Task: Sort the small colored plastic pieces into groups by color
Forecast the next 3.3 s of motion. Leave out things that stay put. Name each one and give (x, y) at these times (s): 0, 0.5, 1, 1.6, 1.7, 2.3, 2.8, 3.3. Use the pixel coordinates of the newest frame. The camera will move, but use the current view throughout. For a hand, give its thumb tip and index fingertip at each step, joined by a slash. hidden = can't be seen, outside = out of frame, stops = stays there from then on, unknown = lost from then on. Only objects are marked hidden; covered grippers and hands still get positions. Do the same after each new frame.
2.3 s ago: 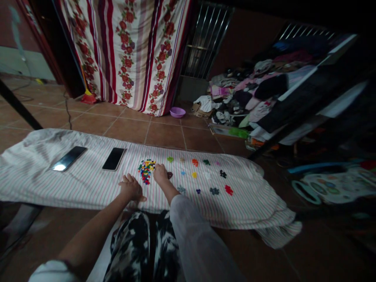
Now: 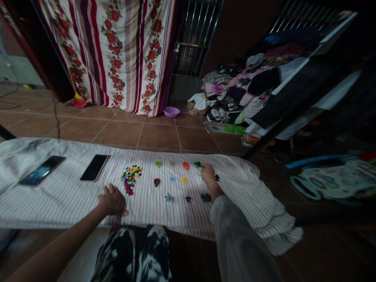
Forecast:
right hand: (203, 170)/(199, 166) (203, 170)/(200, 165) (203, 174)/(198, 171) (195, 167)/(191, 165) (188, 165)/(183, 163) (139, 183)/(133, 183) (135, 185)/(130, 183) (135, 184)/(132, 183)

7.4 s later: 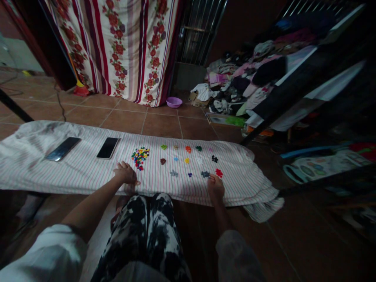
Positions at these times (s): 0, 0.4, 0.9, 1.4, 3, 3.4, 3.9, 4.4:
small dark blue plastic piece: hidden hidden hidden (141, 167) (191, 176) stops
right hand: (211, 180)/(209, 176) (211, 180)/(211, 176) (158, 172)/(154, 172) (143, 170)/(139, 169) (192, 178)/(190, 176) (193, 178)/(191, 176) (193, 178)/(191, 177) (168, 171)/(166, 170)

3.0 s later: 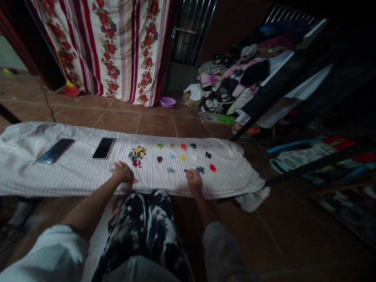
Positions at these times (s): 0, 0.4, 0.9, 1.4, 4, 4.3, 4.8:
right hand: (188, 173)/(186, 172) (189, 174)/(186, 172) (189, 174)/(187, 173) (165, 168)/(163, 167) (213, 160)/(211, 158) unknown

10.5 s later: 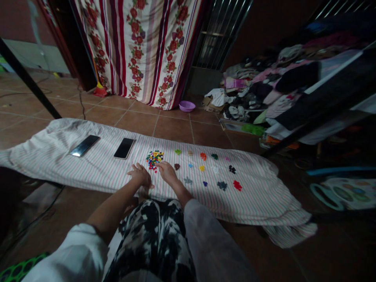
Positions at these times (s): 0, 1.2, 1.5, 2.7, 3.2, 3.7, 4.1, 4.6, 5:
small dark gray plastic piece: hidden (156, 163) (158, 164) (184, 175) (219, 184) (225, 188) (224, 187) (226, 187) hidden
right hand: (160, 167)/(154, 167) (158, 167)/(155, 165) (160, 167)/(158, 166) (185, 178)/(182, 174) (221, 187)/(218, 183) (228, 191)/(224, 186) (226, 190)/(225, 186) (229, 187)/(228, 185) (192, 175)/(188, 173)

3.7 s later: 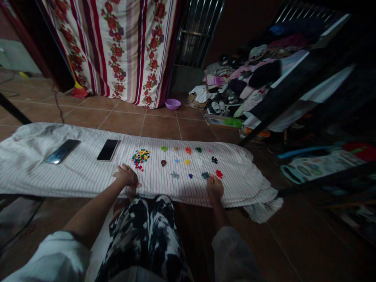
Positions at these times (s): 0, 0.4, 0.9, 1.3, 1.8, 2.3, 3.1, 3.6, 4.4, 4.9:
small red plastic piece: hidden hidden hidden hidden hidden (142, 165) (144, 164) (147, 162) (184, 165) (203, 168)
right hand: (211, 179)/(208, 176) (209, 179)/(208, 175) (211, 176)/(211, 174) (177, 169)/(174, 167) (150, 165)/(145, 162) (142, 167)/(140, 165) (146, 166)/(143, 165) (148, 164)/(146, 162) (185, 166)/(182, 164) (204, 171)/(202, 166)

